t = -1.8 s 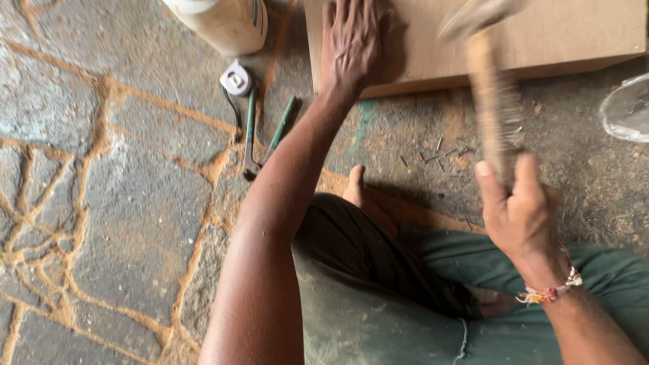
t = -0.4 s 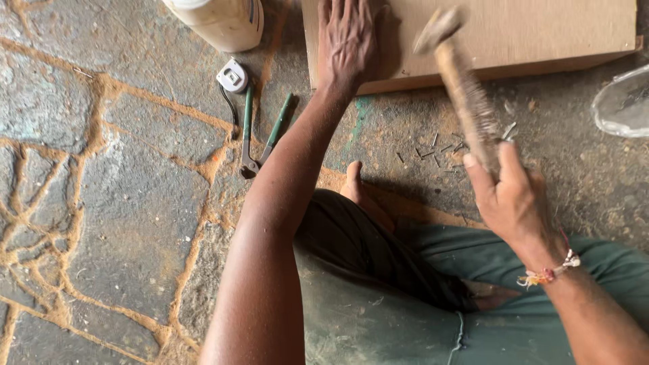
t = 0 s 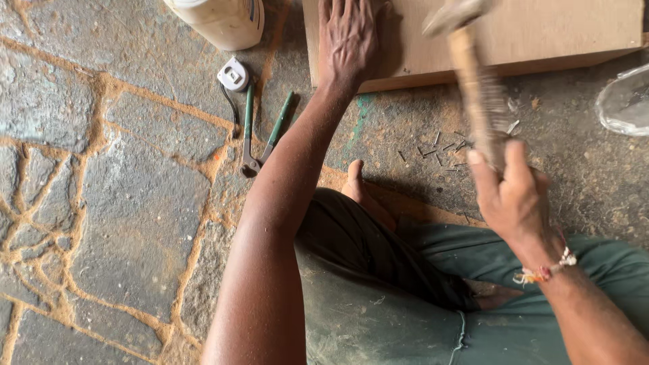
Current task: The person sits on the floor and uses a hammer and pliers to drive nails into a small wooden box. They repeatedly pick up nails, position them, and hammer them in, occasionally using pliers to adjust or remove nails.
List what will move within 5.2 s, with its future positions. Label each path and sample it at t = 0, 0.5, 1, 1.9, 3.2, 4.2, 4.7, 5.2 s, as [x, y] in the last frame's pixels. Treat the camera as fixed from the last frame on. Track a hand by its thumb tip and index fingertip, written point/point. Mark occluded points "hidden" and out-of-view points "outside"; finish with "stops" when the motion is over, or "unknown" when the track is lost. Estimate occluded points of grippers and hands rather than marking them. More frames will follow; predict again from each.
wooden-handled hammer: [475, 87] [465, 93] [447, 102] [455, 89] [527, 115] stops
clear plastic bag: [624, 101] [624, 101] [624, 101] [624, 101] [624, 101] [624, 101] [648, 114] outside
left hand: [363, 25]/outside [359, 29]/outside [363, 21]/outside [362, 28]/outside [458, 133]/[447, 129] [459, 136]/[446, 129] [460, 136]/[446, 131] [465, 140]/[451, 133]
right hand: [475, 152]/[491, 154] [468, 157]/[490, 161] [460, 161]/[484, 160] [465, 142]/[484, 149] outside [642, 242]/outside [616, 156]/[622, 122] outside

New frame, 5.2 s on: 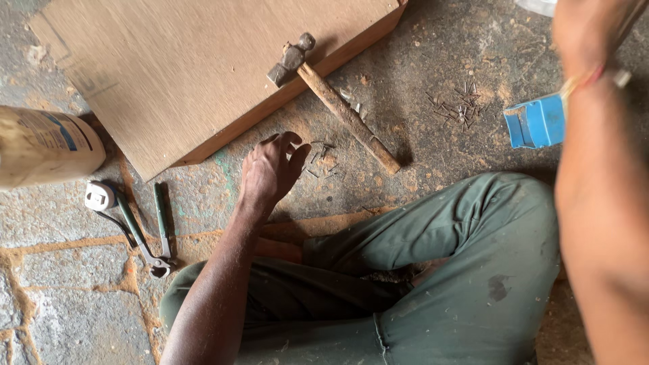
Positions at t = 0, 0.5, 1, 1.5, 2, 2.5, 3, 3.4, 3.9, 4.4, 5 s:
wooden-handled hammer: [336, 105] [336, 105] [336, 105] [336, 105] [339, 105] [333, 107] [320, 112] [312, 111] [322, 114] [314, 97] [316, 109]
small nail: hidden hidden [404, 109] [337, 148] hidden hidden hidden hidden hidden [256, 92] [256, 92]
left hand: [306, 147]/[297, 143] [302, 146]/[296, 142] [326, 151]/[328, 140] [328, 148]/[332, 140] [248, 81]/[251, 82] [258, 78]/[256, 80] [265, 75]/[260, 76] [266, 77]/[261, 78] [213, 49]/[196, 33] [211, 43]/[169, 31] [217, 47]/[177, 36]
right hand: outside/[545, 3] [432, 96]/[438, 98] [404, 99]/[411, 99] [339, 152]/[348, 135] [362, 155]/[360, 152] [357, 170]/[368, 142] [350, 172]/[349, 126] [344, 172]/[337, 133] [350, 169]/[343, 130] [343, 163]/[342, 123] [344, 169]/[342, 131]

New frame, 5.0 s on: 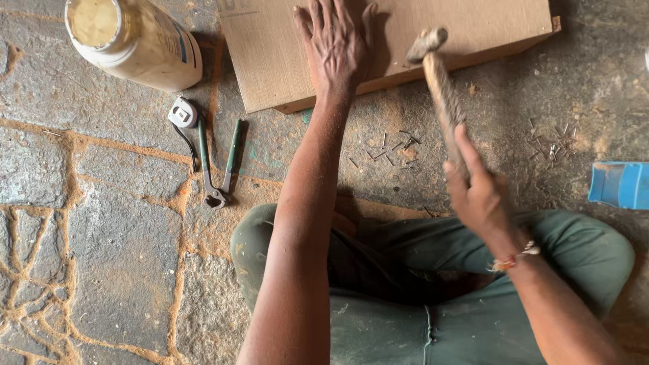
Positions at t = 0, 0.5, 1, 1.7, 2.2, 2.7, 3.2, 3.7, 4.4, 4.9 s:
wooden-handled hammer: [445, 104] [483, 92] [441, 105] [438, 97] [450, 103] [460, 81] [429, 107] [418, 100] [412, 101] [409, 99]
left hand: [369, 11]/outside [366, 18]/outside [362, 15]/outside [361, 3]/outside outside [536, 93]/[540, 94] [489, 116]/[490, 108] [535, 137]/[538, 135] [528, 130]/[527, 134] [531, 128]/[534, 128]
right hand: [449, 173]/[466, 135] [473, 160]/[504, 128] [453, 172]/[464, 134] [454, 167]/[463, 127] [450, 163]/[463, 130] [429, 171]/[428, 154] [407, 180]/[411, 160] [399, 182]/[407, 158] [391, 182]/[403, 154] [387, 184]/[402, 152]

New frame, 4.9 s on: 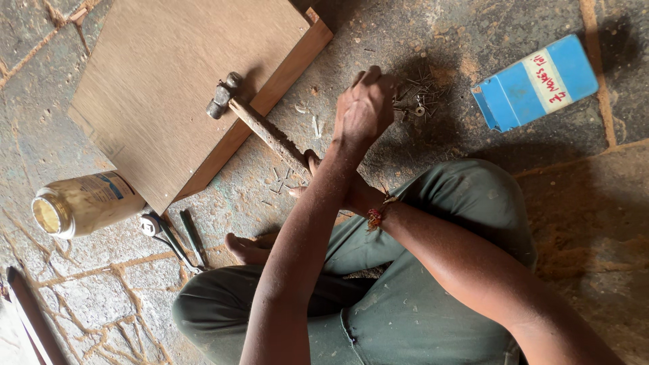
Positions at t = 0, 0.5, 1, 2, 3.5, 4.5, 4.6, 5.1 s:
wooden-handled hammer: [268, 135] [268, 137] [268, 139] [325, 75] [299, 86] [301, 85] [294, 80] [305, 50]
left hand: [385, 91]/[391, 87] [386, 98]/[400, 84] [380, 88]/[385, 84] [245, 128]/[250, 115] [251, 56]/[246, 49] [212, 49]/[186, 32] [207, 45]/[178, 30] [213, 51]/[197, 38]
right hand: [308, 198]/[313, 163] [307, 197]/[313, 159] [307, 199]/[316, 161] [312, 145]/[322, 149] [302, 145]/[289, 105] [302, 146]/[289, 107] [292, 145]/[278, 106] [288, 138]/[276, 105]

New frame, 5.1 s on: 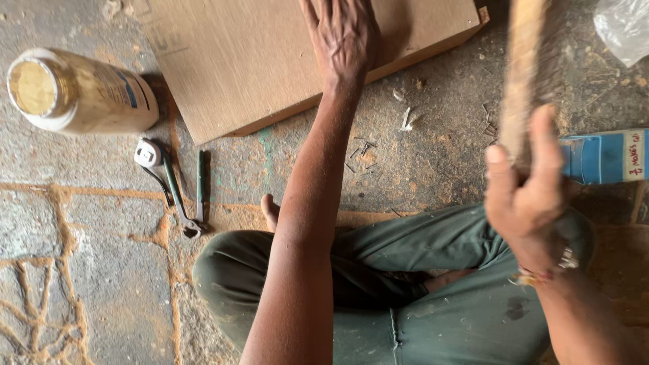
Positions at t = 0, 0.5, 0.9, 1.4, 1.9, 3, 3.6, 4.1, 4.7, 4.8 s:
wooden-handled hammer: [521, 71] [457, 87] [461, 89] [505, 68] [450, 91] [506, 106] stops
plywood box: [294, 49] [294, 49] [294, 49] [294, 49] [294, 49] [312, 26] [308, 19] [296, 31] [307, 28] [300, 18]
left hand: [357, 13]/outside [363, 5]/outside [360, 10]/outside [356, 14]/outside [358, 1]/outside [328, 138]/[302, 131] [208, 119]/[213, 131] [306, 130]/[276, 136] [362, 110]/[314, 129] [337, 97]/[293, 113]
right hand: [486, 151]/[524, 117] [471, 157]/[488, 116] [467, 154]/[485, 112] [465, 154]/[481, 116] [466, 154]/[478, 117] [443, 64]/[483, 7] [444, 62]/[481, 5] [436, 98]/[463, 77] outside outside

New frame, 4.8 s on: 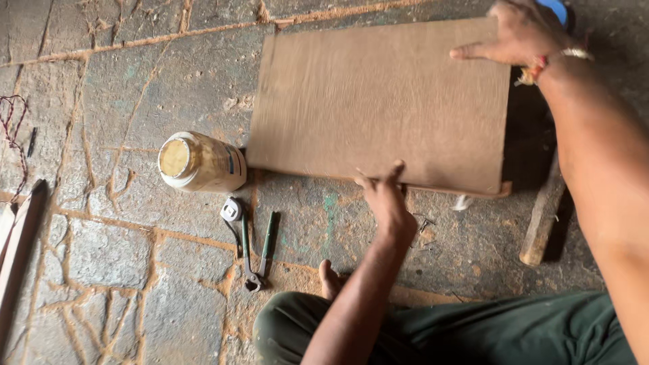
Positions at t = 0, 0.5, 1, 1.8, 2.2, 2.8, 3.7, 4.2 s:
wooden-handled hammer: [553, 191] [553, 191] [553, 191] [553, 191] [553, 191] [553, 191] [559, 172] [516, 168]
plywood box: [383, 106] [360, 84] [367, 118] stops
left hand: [402, 165]/[360, 173] [324, 116]/[304, 110] [335, 112]/[308, 93] [371, 153]/[377, 148] [367, 145]/[373, 149] [452, 199]/[459, 187] [412, 123]/[411, 124] [414, 129]/[415, 125]
right hand: [458, 61]/[501, 14] [456, 92]/[490, 78] [480, 131]/[497, 116] [612, 216]/[614, 214] [598, 238]/[604, 232] [538, 217]/[540, 214] [531, 215]/[534, 207] [499, 215]/[519, 211]

